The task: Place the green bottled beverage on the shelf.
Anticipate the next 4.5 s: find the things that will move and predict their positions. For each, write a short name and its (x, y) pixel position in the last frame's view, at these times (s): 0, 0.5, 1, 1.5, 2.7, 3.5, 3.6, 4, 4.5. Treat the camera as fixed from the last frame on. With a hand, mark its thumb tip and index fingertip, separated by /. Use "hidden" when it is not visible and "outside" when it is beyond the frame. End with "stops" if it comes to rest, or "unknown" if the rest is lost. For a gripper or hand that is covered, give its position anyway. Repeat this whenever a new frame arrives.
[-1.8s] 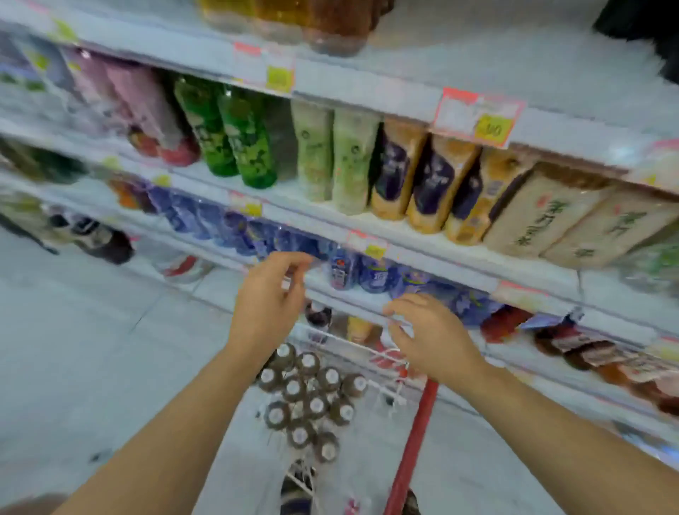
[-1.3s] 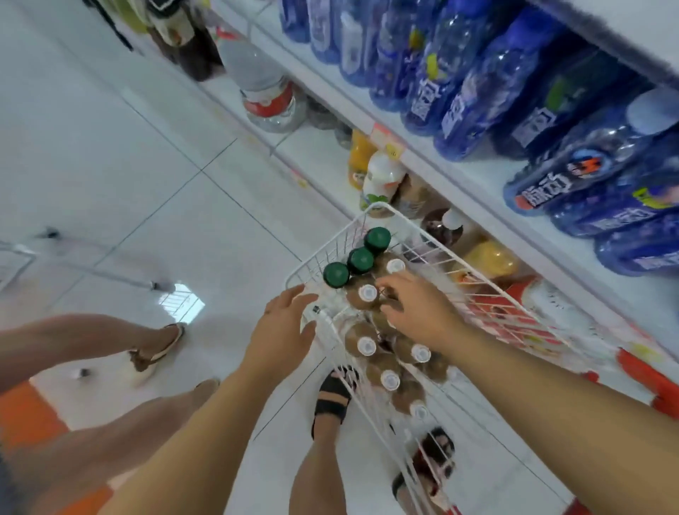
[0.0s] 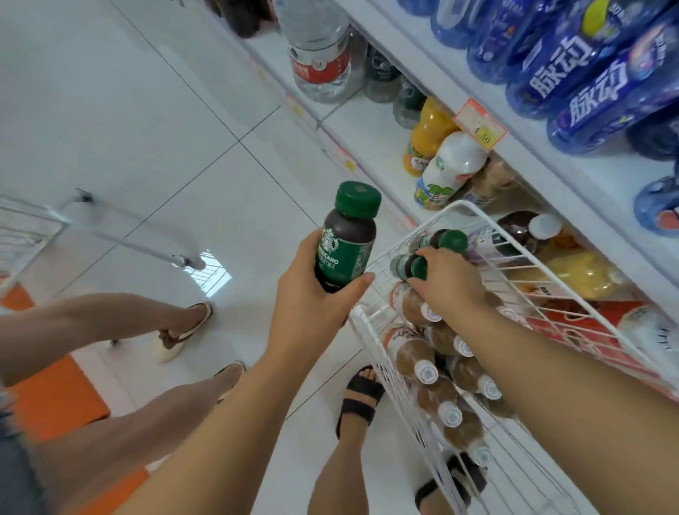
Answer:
green-capped Starbucks coffee bottle: (346, 238) (518, 226) hidden hidden hidden hidden hidden hidden hidden
green-capped Starbucks coffee bottle: (408, 267) (607, 302) hidden hidden hidden hidden hidden hidden hidden
left hand: (374, 276)/(341, 232) (572, 303)/(532, 211) unknown
right hand: (412, 272)/(423, 249) (601, 315)/(620, 259) unknown

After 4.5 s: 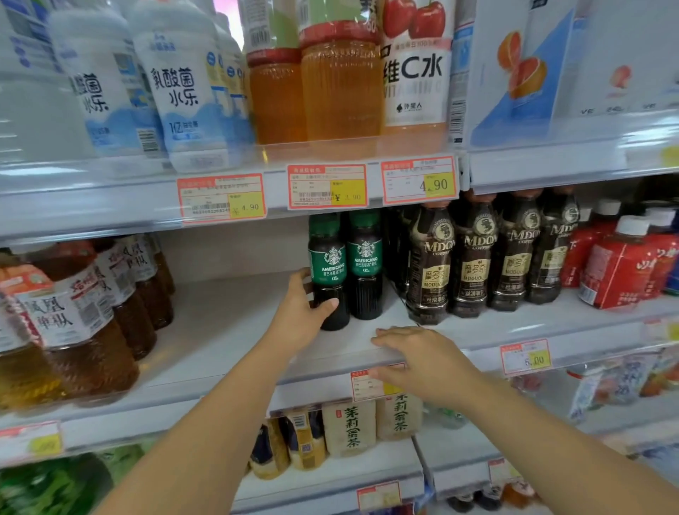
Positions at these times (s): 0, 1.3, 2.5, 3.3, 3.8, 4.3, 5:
green-capped Starbucks coffee bottle: (329, 271) hidden hidden (325, 253) stops
green-capped Starbucks coffee bottle: outside outside outside (319, 345) (370, 276) (377, 276) hidden
left hand: (335, 300)/(312, 268) outside outside (326, 407)/(298, 348) (393, 313)/(358, 269) (406, 303)/(360, 274) outside
right hand: (364, 364)/(364, 325) outside outside (406, 388)/(396, 343) (424, 369)/(403, 331) (426, 373)/(403, 332) outside

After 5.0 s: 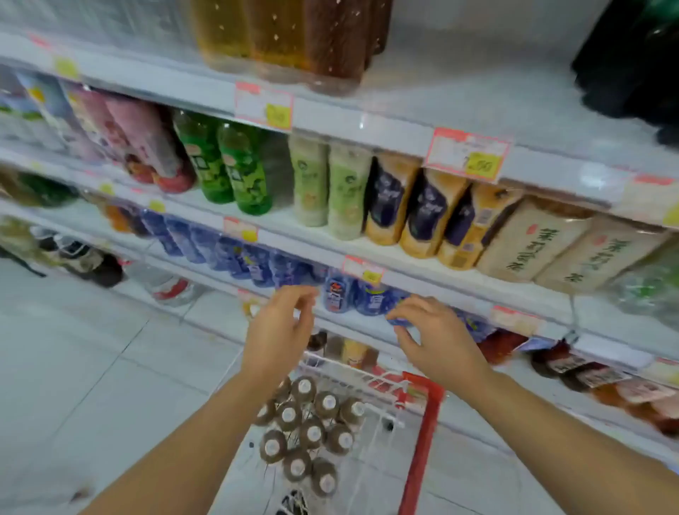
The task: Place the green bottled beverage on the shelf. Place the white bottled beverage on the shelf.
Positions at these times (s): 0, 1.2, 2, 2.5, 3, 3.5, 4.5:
white-capped coconut latte bottle: (264, 412) (240, 404) (180, 406) (225, 303) (401, 33) outside (432, 24)
white-capped coconut latte bottle: (281, 390) hidden (262, 398) (292, 331) outside outside (527, 2)
left hand: (309, 301)/(315, 291) (235, 424)/(216, 392) (198, 416)/(168, 402) (246, 343)/(204, 301) (477, 103)/outside (524, 15)/outside (470, 48)/outside
right hand: (398, 331)/(387, 323) (240, 397)/(234, 383) (267, 395)/(266, 386) (298, 317)/(289, 306) outside outside (485, 26)/outside

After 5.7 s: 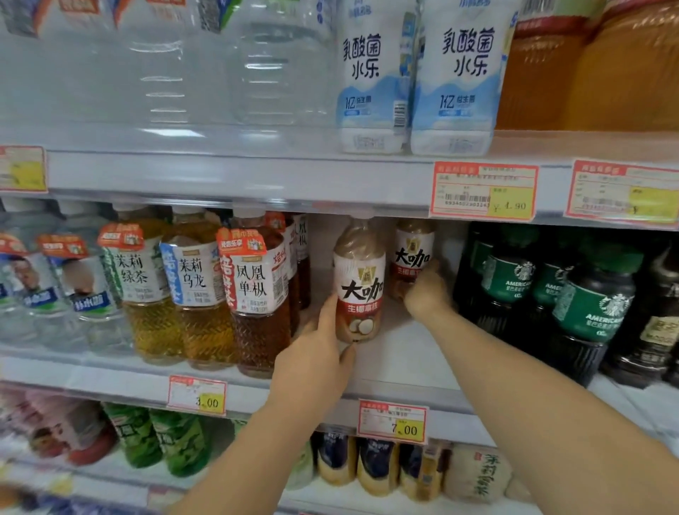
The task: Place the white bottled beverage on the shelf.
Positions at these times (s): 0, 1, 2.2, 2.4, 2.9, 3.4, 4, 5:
white-capped coconut latte bottle: (359, 279) (356, 276) (347, 248) stops
white-capped coconut latte bottle: (412, 258) (419, 250) (417, 238) (418, 247) (387, 248) stops
left hand: (350, 335)/(332, 276) (348, 339)/(339, 299) (335, 357)/(328, 373) (335, 358)/(330, 375) (336, 357)/(331, 372) (291, 432)/(304, 411) outside outside
right hand: (395, 283)/(423, 267) (375, 313)/(396, 273) (379, 249)/(408, 232) (392, 255)/(433, 240) (367, 260)/(399, 241) (346, 447)/(336, 434) outside outside

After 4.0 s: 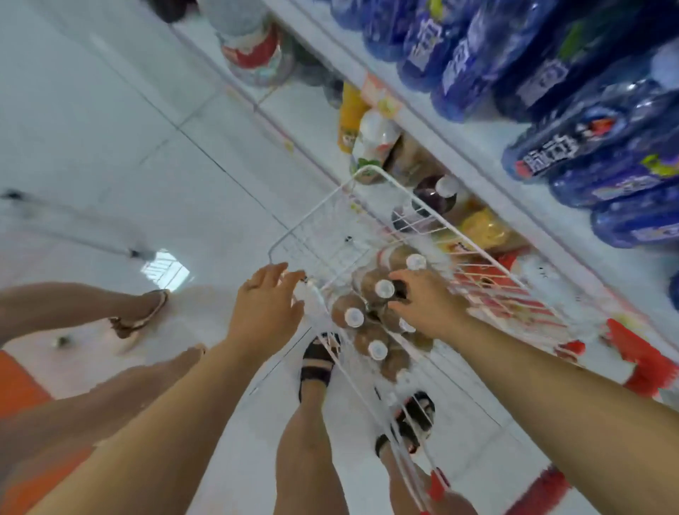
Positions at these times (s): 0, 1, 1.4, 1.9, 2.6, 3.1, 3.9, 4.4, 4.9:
white-capped coconut latte bottle: (373, 286) (457, 306) hidden hidden hidden hidden hidden hidden hidden
white-capped coconut latte bottle: (347, 310) (365, 316) hidden hidden hidden hidden hidden hidden hidden
left hand: (300, 295)/(301, 264) (357, 317)/(364, 306) unknown
right hand: (389, 303)/(386, 275) (469, 316)/(477, 318) unknown

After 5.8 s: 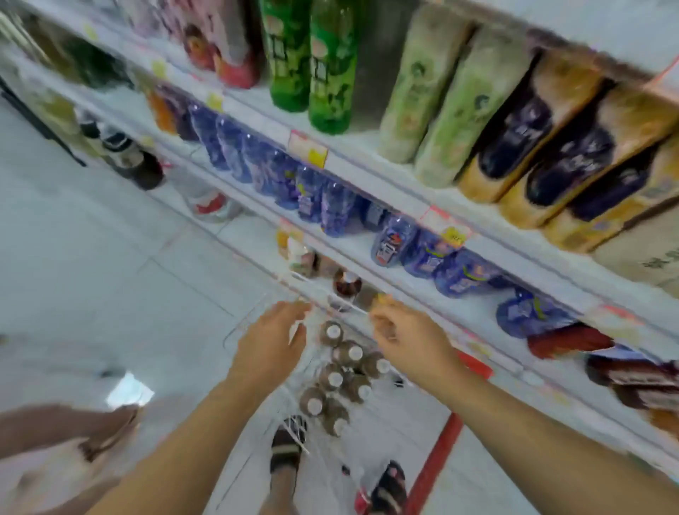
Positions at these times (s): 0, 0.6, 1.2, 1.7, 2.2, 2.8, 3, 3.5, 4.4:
white-capped coconut latte bottle: (330, 334) (317, 336) (305, 320) (282, 332) (347, 255) hidden hidden outside hidden
white-capped coconut latte bottle: (348, 355) (348, 355) (348, 355) (342, 355) (414, 292) hidden hidden outside outside
left hand: (303, 324)/(310, 305) (270, 400)/(268, 374) (320, 347)/(293, 299) (300, 354)/(269, 318) (381, 310)/(326, 219) unknown
right hand: (375, 328)/(373, 328) (320, 341)/(322, 328) (309, 306)/(312, 283) (347, 357)/(345, 349) (423, 279)/(425, 258) unknown

